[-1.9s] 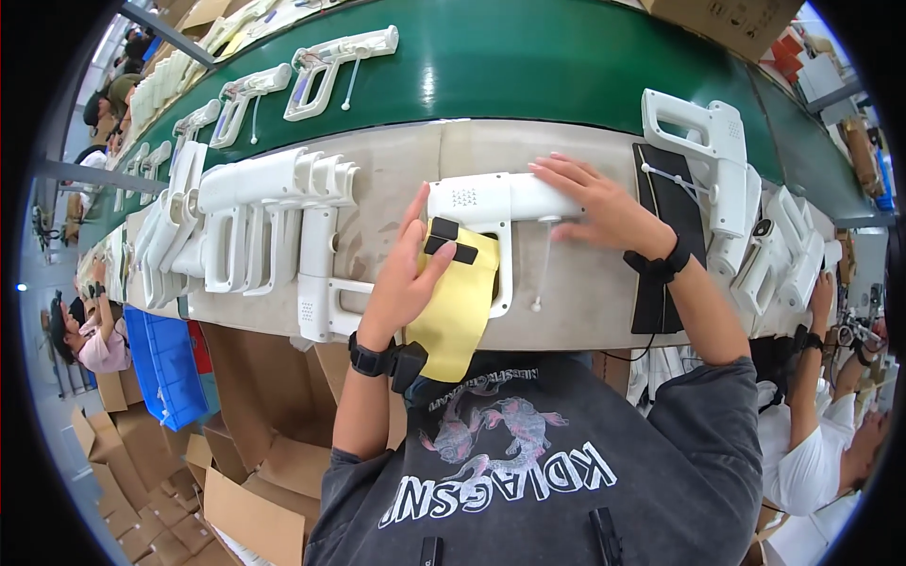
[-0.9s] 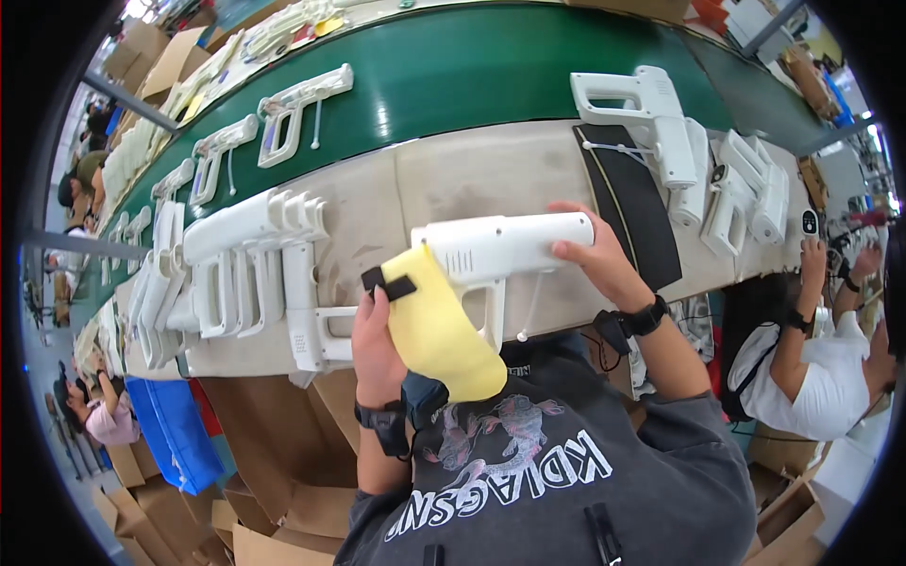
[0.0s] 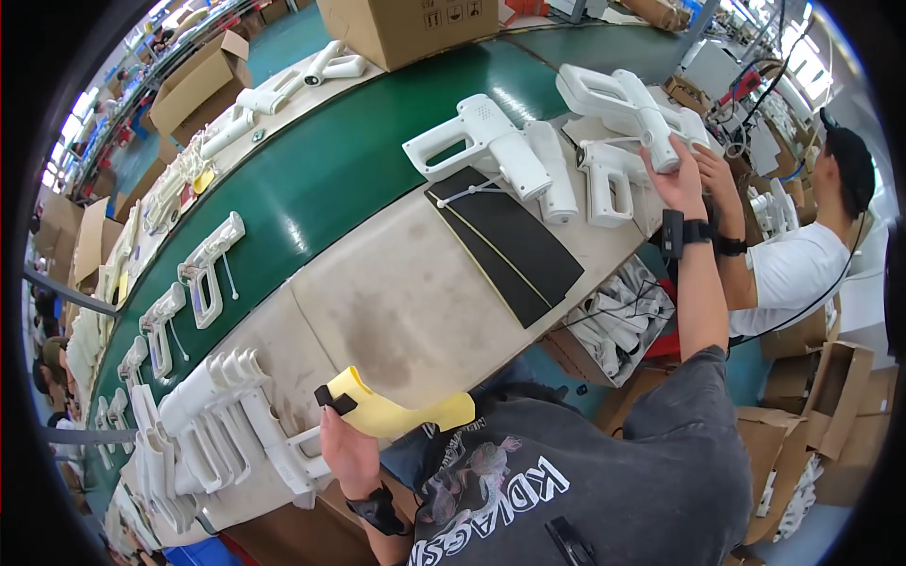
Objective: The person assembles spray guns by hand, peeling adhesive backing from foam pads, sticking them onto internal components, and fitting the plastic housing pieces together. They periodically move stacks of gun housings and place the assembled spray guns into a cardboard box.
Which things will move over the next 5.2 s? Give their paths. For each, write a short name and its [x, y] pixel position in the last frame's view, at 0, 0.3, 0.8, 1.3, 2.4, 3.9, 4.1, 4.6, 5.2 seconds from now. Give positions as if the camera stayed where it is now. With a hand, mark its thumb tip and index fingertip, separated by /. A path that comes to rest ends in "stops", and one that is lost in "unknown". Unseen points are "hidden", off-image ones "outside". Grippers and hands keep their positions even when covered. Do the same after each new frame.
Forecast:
assembled white spray gun: [623, 106] [631, 124] [620, 124] stops
yellow backing sheet: [389, 410] [396, 408] [396, 404] [400, 443] [376, 469] [400, 411] [393, 412] [411, 412] [398, 415]
white gun housing with motor: [208, 266] [208, 266] [208, 266] [222, 250] [361, 325] [359, 332] [343, 345] stops
small black foam pad: [344, 403] [353, 399] [366, 396] [381, 438] [355, 467] [392, 415] [378, 405] [377, 383] [343, 319]
small black foam pad: [323, 395] [331, 391] [341, 390] [356, 429] [331, 455] [370, 415] [354, 407] [365, 409] [366, 417]
small black foam pad: hidden hidden hidden hidden [333, 468] [377, 429] [363, 420] [380, 417] [379, 425]
left hand: [324, 410]/[332, 387] [331, 407]/[342, 381] [347, 403]/[354, 383] [369, 441]/[370, 428] [336, 466]/[335, 448] [389, 426]/[384, 417] [368, 412]/[370, 406] [382, 420]/[380, 414] [382, 428]/[383, 419]
right hand: [671, 135]/[659, 132] [661, 140]/[655, 143] [629, 132]/[639, 121] [245, 300]/[237, 289] [398, 403]/[401, 388] [402, 302]/[384, 297] [394, 327]/[372, 320] [393, 385]/[373, 371] [353, 321]/[339, 308]

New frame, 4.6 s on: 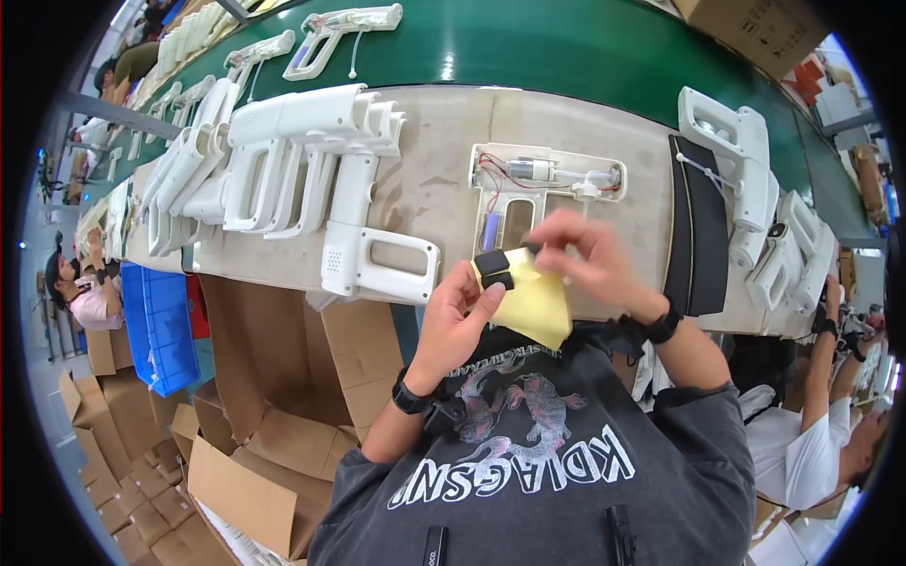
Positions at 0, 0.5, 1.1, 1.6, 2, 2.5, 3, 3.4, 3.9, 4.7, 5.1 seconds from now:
yellow backing sheet: [532, 300] [516, 292] [514, 329] [516, 321] [479, 323] [429, 334] [419, 283] [471, 246] [477, 251] [491, 257] [512, 230]
white gun housing with motor: [535, 187] [535, 187] [535, 187] [535, 187] [535, 187] [535, 187] [535, 187] [540, 191] [539, 189] [576, 243] [761, 220]
white gun housing cover: [283, 132] [283, 132] [283, 132] [283, 132] [283, 132] [266, 128] [436, 147] [543, 176] [541, 177] [580, 235] [770, 217]
small black foam pad: [534, 249] [535, 165] [533, 167] [533, 167] hidden hidden hidden hidden hidden hidden hidden
small black foam pad: [490, 262] [482, 269] [505, 278] [492, 236] [488, 233] [488, 233] hidden hidden hidden hidden hidden
small black foam pad: [497, 280] [487, 288] [499, 321] [493, 321] [456, 314] [399, 335] [380, 256] [472, 179] [480, 183] [425, 212] [448, 197]
left hand: [498, 285]/[496, 277] [491, 293]/[493, 283] [499, 332]/[489, 320] [493, 327]/[486, 320] [455, 323]/[455, 316] [402, 343]/[403, 332] [385, 256]/[396, 242] [471, 180]/[478, 158] [483, 185]/[489, 145] [407, 213]/[448, 173] [417, 204]/[461, 173]
right hand: [541, 262]/[534, 235] [538, 175]/[535, 153] [514, 290]/[500, 267] [526, 230]/[486, 227] [483, 179]/[447, 166] [349, 111]/[333, 58] unknown

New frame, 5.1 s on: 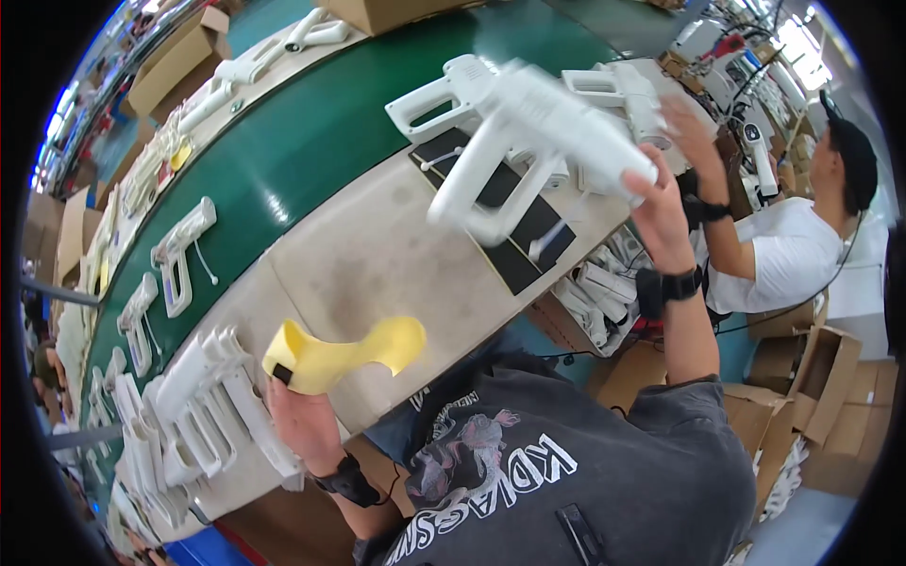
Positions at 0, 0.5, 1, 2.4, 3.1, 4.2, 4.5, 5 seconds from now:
yellow backing sheet: [340, 355] [342, 349] [348, 356] [383, 436] [379, 423] [391, 399] [398, 407] [428, 416]
white gun housing with motor: [534, 139] [625, 90] [608, 93] hidden hidden hidden hidden hidden
white gun housing cover: [537, 129] [627, 85] [609, 88] hidden hidden hidden hidden hidden
white gun housing with motor: [181, 249] [181, 249] [181, 249] [200, 226] [207, 188] [335, 308] stops
small black foam pad: [282, 374] [311, 370] [318, 377] [335, 457] [331, 449] [350, 409] [362, 410] [316, 284]
left hand: [268, 394]/[276, 351] [299, 379]/[303, 351] [311, 382]/[313, 354] [335, 457]/[338, 445] [330, 450]/[331, 429] [356, 409]/[361, 407] [353, 413]/[371, 422] [411, 436]/[412, 422]
right hand: [624, 179]/[627, 147] [652, 117]/[650, 120] [634, 114]/[659, 116] [222, 254]/[214, 242] [228, 247]/[229, 233] [372, 407]/[338, 405] [379, 413]/[349, 405] [331, 298]/[321, 282]

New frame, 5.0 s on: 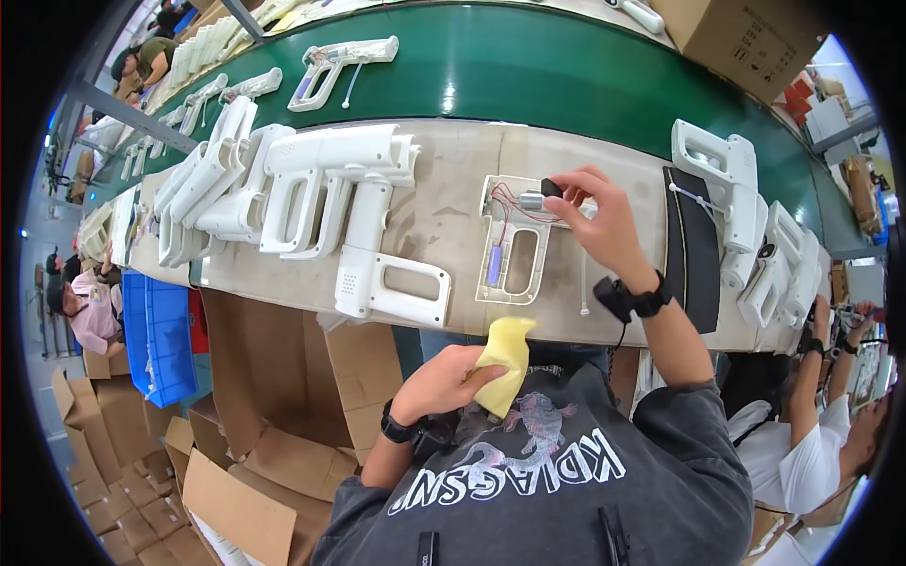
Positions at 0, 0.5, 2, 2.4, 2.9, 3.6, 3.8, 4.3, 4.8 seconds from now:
yellow backing sheet: [504, 364] [507, 367] [505, 358] [504, 361] [561, 366] [631, 494] hidden hidden hidden
black foam pad sheet: [698, 249] [698, 249] [698, 249] [698, 249] [698, 249] [698, 249] [698, 249] [695, 271] [602, 309]
left hand: [504, 370]/[509, 360] [501, 372]/[503, 353] [501, 368]/[502, 351] [498, 370]/[501, 350] [574, 374]/[583, 351] [583, 383]/[596, 376] [582, 366]/[594, 357] [569, 335]/[577, 326] [616, 276]/[618, 249]
right hand: [548, 209]/[549, 189] [545, 209]/[540, 189] [548, 204]/[548, 182] [543, 212]/[540, 190] [578, 382]/[587, 341] [618, 444]/[609, 439] [667, 368]/[660, 364] [707, 307]/[707, 291] [597, 408]/[584, 381]

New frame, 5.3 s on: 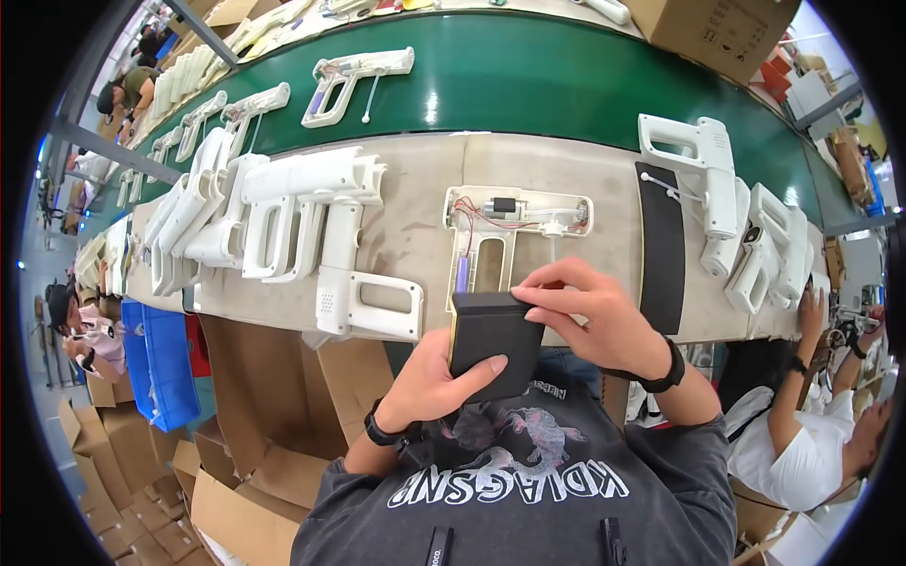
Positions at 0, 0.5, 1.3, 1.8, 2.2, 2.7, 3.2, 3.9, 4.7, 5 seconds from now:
white gun housing with motor: [505, 226] [505, 226] [505, 226] [505, 226] [505, 226] [509, 226] [516, 225] [521, 253] [795, 220] [778, 241]
white gun housing cover: [290, 191] [290, 191] [290, 191] [287, 176] [500, 202] [511, 215] [518, 213] [527, 245] [801, 216] [782, 239]
black foam pad sheet: [495, 344] [451, 390] [440, 376] [433, 379] [408, 354] [431, 280] [450, 279] [400, 320] [414, 292] [425, 298]
small black foam pad: [525, 300] [498, 275] [458, 273] [458, 273] hidden hidden hidden hidden hidden hidden
left hand: [501, 362]/[510, 334] [442, 408]/[460, 376] [439, 397]/[446, 348] [422, 388]/[433, 362] [387, 350]/[402, 334] [420, 236]/[439, 218] [446, 225]/[462, 221] [364, 290]/[384, 275] [385, 255]/[412, 242] [407, 262]/[420, 254]
right hand: [537, 315]/[518, 289] [505, 298]/[490, 284] [416, 200]/[391, 188] [362, 167]/[338, 107] [578, 221]/[570, 162] [573, 230]/[557, 183] [572, 228]/[553, 183] [583, 263]/[573, 258] [813, 285]/[793, 266] [794, 269]/[778, 271]

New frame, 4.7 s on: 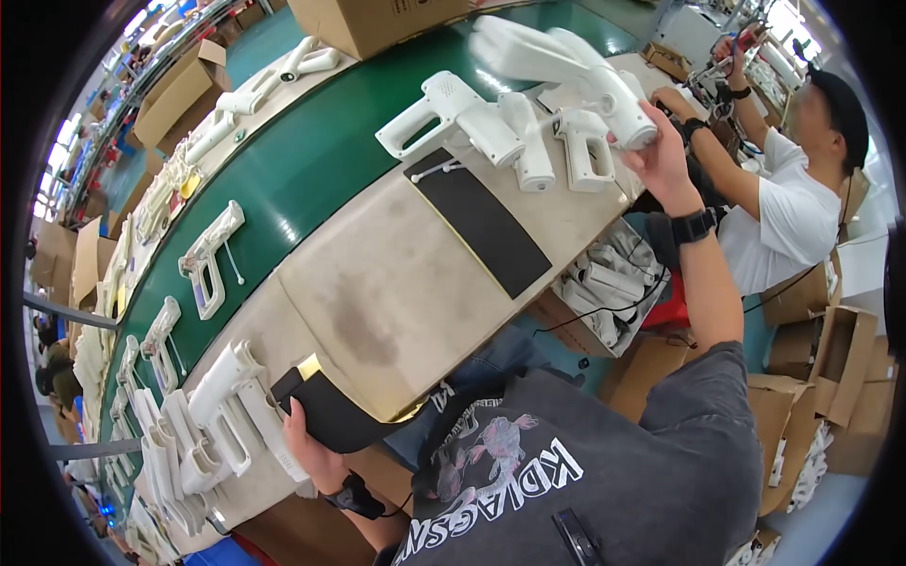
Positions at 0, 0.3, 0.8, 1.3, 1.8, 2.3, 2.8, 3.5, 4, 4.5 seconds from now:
white gun housing with motor: [569, 74] [594, 100] [573, 101] stops
white gun housing cover: [569, 65] [595, 94] [570, 98] stops
white gun housing with motor: [210, 255] [210, 255] [210, 255] [230, 231] [224, 221] [362, 314] [339, 331] stops
black foam pad sheet: [333, 410] [340, 409] [378, 384] [411, 411] [392, 430] [343, 442] [376, 410] [398, 424] [394, 422] [400, 417]
small black foam pad: hidden hidden hidden hidden hidden [305, 413] [347, 387] [375, 406] [343, 307] [327, 321]
left hand: [285, 404]/[297, 380] [301, 398]/[308, 384] [348, 377]/[361, 366] [388, 400]/[404, 383] [364, 422]/[379, 404] [308, 437]/[321, 418] [356, 404]/[367, 390] [400, 425]/[396, 407] [380, 421]/[385, 405] [397, 416]/[394, 406]
right hand: [638, 105]/[607, 110] [627, 106]/[617, 122] [541, 197]/[543, 181] [251, 282]/[240, 272] [248, 274]/[245, 272] [417, 380]/[406, 369] [379, 352]/[354, 345] [405, 403]/[383, 402] [359, 305]/[344, 296] [380, 411]/[360, 403]

